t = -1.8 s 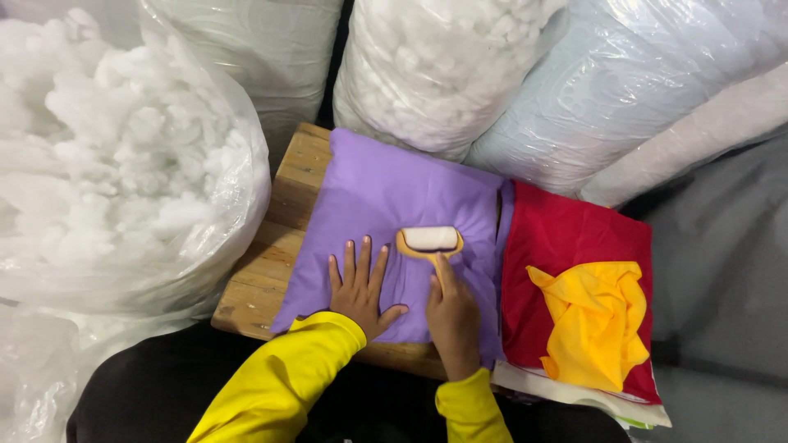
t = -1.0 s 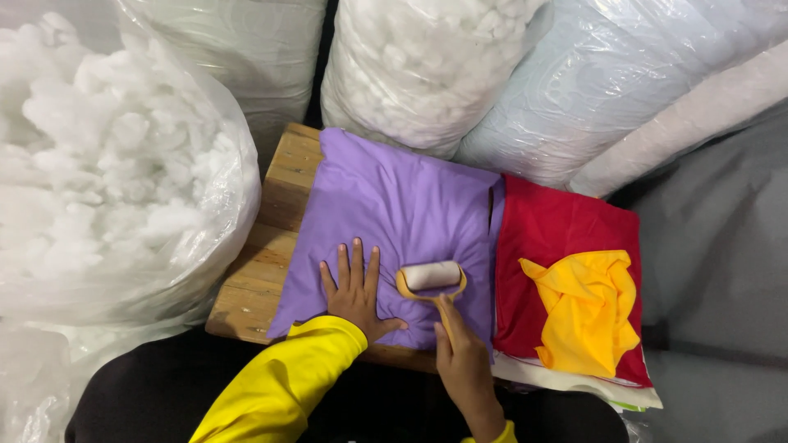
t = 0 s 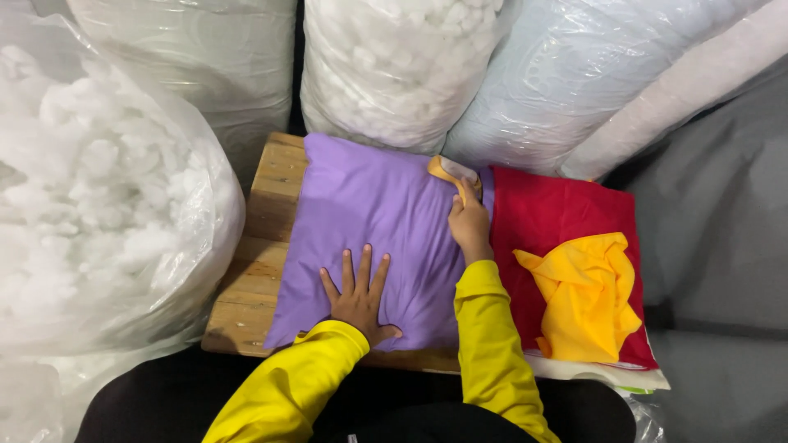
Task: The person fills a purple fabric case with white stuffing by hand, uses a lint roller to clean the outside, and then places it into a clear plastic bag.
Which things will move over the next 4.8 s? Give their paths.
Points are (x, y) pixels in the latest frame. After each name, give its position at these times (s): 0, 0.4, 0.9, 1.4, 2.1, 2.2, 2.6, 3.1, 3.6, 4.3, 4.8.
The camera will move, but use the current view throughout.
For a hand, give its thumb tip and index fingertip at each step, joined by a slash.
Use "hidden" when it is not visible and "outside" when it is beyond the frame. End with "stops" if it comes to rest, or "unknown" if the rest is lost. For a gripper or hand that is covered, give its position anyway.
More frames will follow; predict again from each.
purple fabric cushion: (379, 246) (379, 246) (379, 246) (379, 246) (394, 253) (395, 254) (389, 253) (392, 257) (385, 262) (376, 260) (376, 260)
lint roller with tan handle: (457, 177) (467, 298) (439, 311) (451, 300) (346, 323) (369, 318) (502, 311) (345, 281) (456, 287) (350, 237) (481, 256)
left hand: (395, 336)/(386, 255) (396, 337)/(385, 257) (353, 343)/(324, 249) (352, 342)/(327, 250) (302, 273)/(307, 274) (298, 269)/(301, 267) (291, 267)/(295, 265) (310, 275)/(303, 263) (300, 279)/(279, 252) (368, 323)/(300, 255) (369, 309)/(330, 250)
right hand: (456, 197)/(461, 179) (476, 333)/(479, 302) (466, 340)/(464, 313) (485, 316)/(471, 295) (382, 342)/(366, 313) (406, 335)/(391, 310) (539, 325)/(529, 307) (386, 259)/(395, 280) (500, 281)/(507, 305) (378, 224)/(395, 242) (520, 258)/(517, 271)

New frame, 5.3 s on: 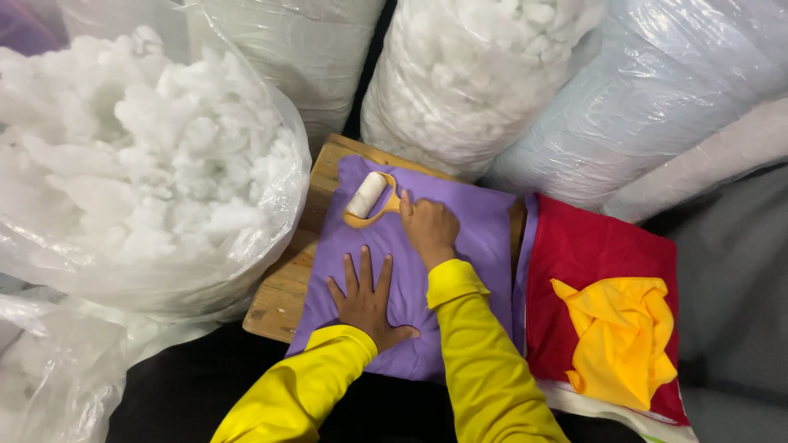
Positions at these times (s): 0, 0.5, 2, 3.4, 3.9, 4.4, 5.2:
lint roller with tan handle: (378, 201) (525, 283) (500, 204) (582, 278) stops
clear plastic zip bag: hidden hidden hidden hidden hidden (783, 279) (522, 206)
left hand: (414, 338)/(388, 257) (416, 334)/(394, 254) (419, 340)/(393, 260) (448, 323)/(461, 269) (458, 284)/(474, 248) (489, 323)/(490, 237) (482, 310)/(489, 298)
right hand: (404, 194)/(418, 219) (563, 283)/(560, 308) (510, 220)/(512, 222) unknown

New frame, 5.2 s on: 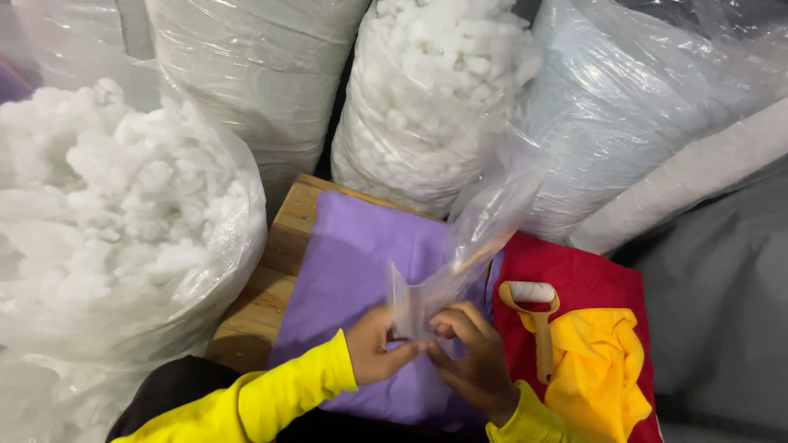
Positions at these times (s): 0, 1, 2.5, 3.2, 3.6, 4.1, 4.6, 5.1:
purple fabric cushion: (384, 305) (384, 305) (486, 348) (406, 383) (401, 399) (427, 359) (442, 344) (426, 368)
clear plastic zip bag: (465, 240) (386, 231) (347, 209) (362, 247) (351, 268) (417, 251) (448, 251) (408, 252)
left hand: (429, 346)/(437, 334) (274, 231)/(247, 273) (374, 266)/(408, 220) (425, 342)/(463, 320) (412, 361)/(460, 337) (374, 303)/(388, 283) (351, 292)/(346, 287) (353, 301)/(342, 307)
right hand: (422, 342)/(430, 325) (521, 276)/(507, 271) (600, 408)/(588, 376) (434, 350)/(432, 352) (428, 352)/(425, 347) (508, 297)/(506, 279) (515, 302)/(534, 273) (420, 359)/(437, 314)

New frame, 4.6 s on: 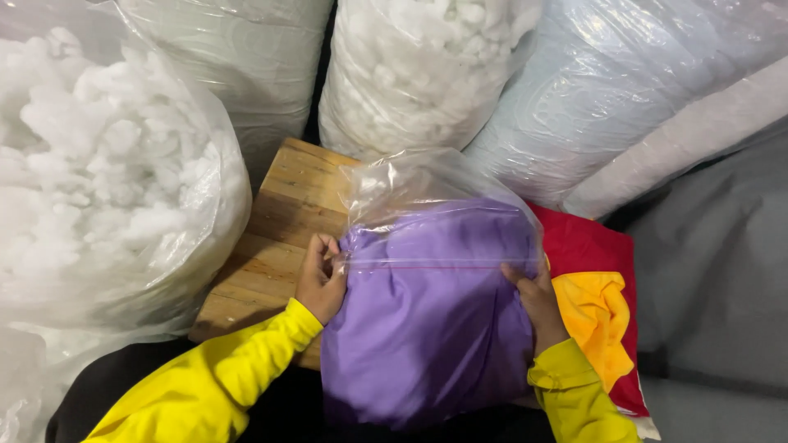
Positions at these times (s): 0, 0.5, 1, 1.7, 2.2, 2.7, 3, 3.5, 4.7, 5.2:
purple fabric cushion: (431, 308) (414, 331) (430, 337) (408, 322) (402, 328) (392, 331) (369, 330) (386, 317) (409, 332) (424, 285)
clear plastic zip bag: (437, 215) (398, 217) (406, 229) (395, 229) (403, 240) (388, 239) (376, 237) (404, 253) (437, 271) (432, 242)
left hand: (339, 257)/(334, 252) (342, 267)/(331, 273) (362, 287)/(347, 295) (347, 303)/(348, 264) (386, 323)/(378, 327) (416, 314)/(433, 301) (414, 300)/(415, 295) (423, 374)/(445, 365) (352, 319)/(384, 289) (354, 299)/(374, 262)
right hand: (503, 265)/(523, 237) (407, 321)/(425, 278) (456, 286)/(459, 272) (401, 279)/(412, 277) (363, 251)/(388, 213) (475, 329)/(479, 328) (424, 323)/(432, 320) (414, 347)/(436, 328) (383, 290)/(406, 255) (401, 230)/(420, 196)

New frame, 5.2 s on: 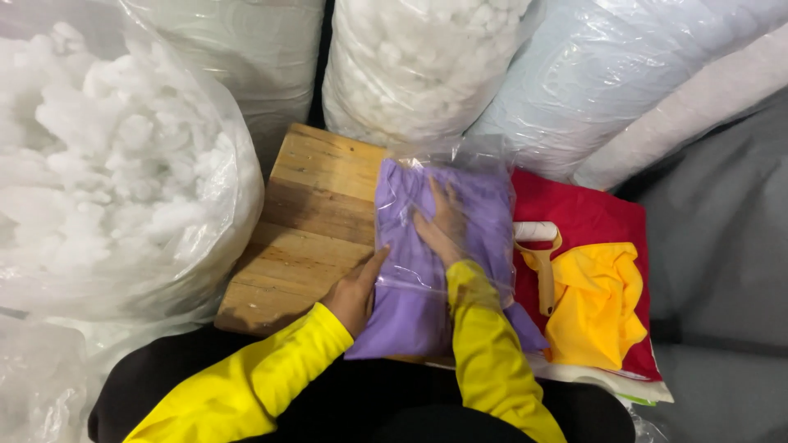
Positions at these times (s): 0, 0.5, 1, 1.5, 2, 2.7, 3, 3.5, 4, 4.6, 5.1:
purple fabric cushion: (441, 265) (418, 296) (406, 234) (393, 251) (391, 218) (422, 248) (427, 252) (412, 243) (435, 248) stops
clear plastic zip bag: (446, 221) (420, 251) (405, 232) (396, 244) (391, 230) (420, 264) (425, 267) (414, 259) (420, 263) stops
left hand: (372, 282)/(389, 244) (373, 324)/(399, 297) (352, 317)/(361, 276) (416, 345)/(446, 324) (407, 342)/(433, 335) (421, 378)/(444, 372) (426, 373)/(446, 310) (389, 346)/(402, 271) (375, 347)/(380, 269) (418, 345)/(424, 275) (411, 299)/(393, 250)
right hand: (414, 212)/(430, 176) (424, 269)/(411, 240) (378, 190)/(414, 162) (388, 268)/(390, 236) (384, 225)/(410, 192) (344, 271)/(363, 225) (376, 288)/(385, 260) (407, 287)/(443, 247) (435, 419)/(442, 340) (429, 297)/(436, 260) (442, 298)/(467, 260)

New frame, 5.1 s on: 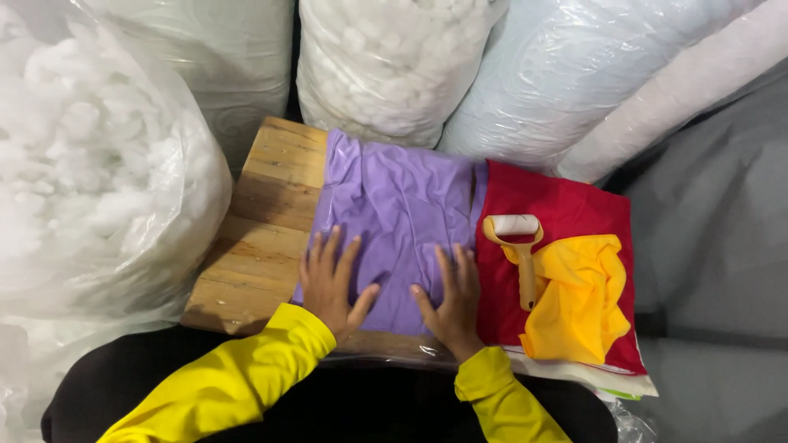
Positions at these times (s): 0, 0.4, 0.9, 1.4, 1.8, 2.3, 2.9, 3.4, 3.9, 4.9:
yellow cloth: (575, 297) (575, 297) (573, 288) (422, 245) (410, 259) (388, 229) (411, 221) (420, 224) (409, 218) (405, 316)
left hand: (378, 289)/(358, 239) (342, 263)/(316, 226) (351, 246)/(321, 198) (391, 250)/(400, 233) (274, 192)/(380, 214) (328, 194)/(284, 135) (307, 193)/(298, 164) (300, 187)/(286, 149) (270, 174)/(272, 167) (392, 302)/(389, 262)
right hand: (414, 290)/(438, 250) (519, 254)/(532, 248) (600, 264)/(621, 256) (509, 239)/(479, 246) (520, 243)/(515, 209) (462, 283)/(478, 214) (526, 237)/(529, 224) (557, 247)/(573, 217) (549, 240)/(550, 235) (442, 304)/(445, 268)

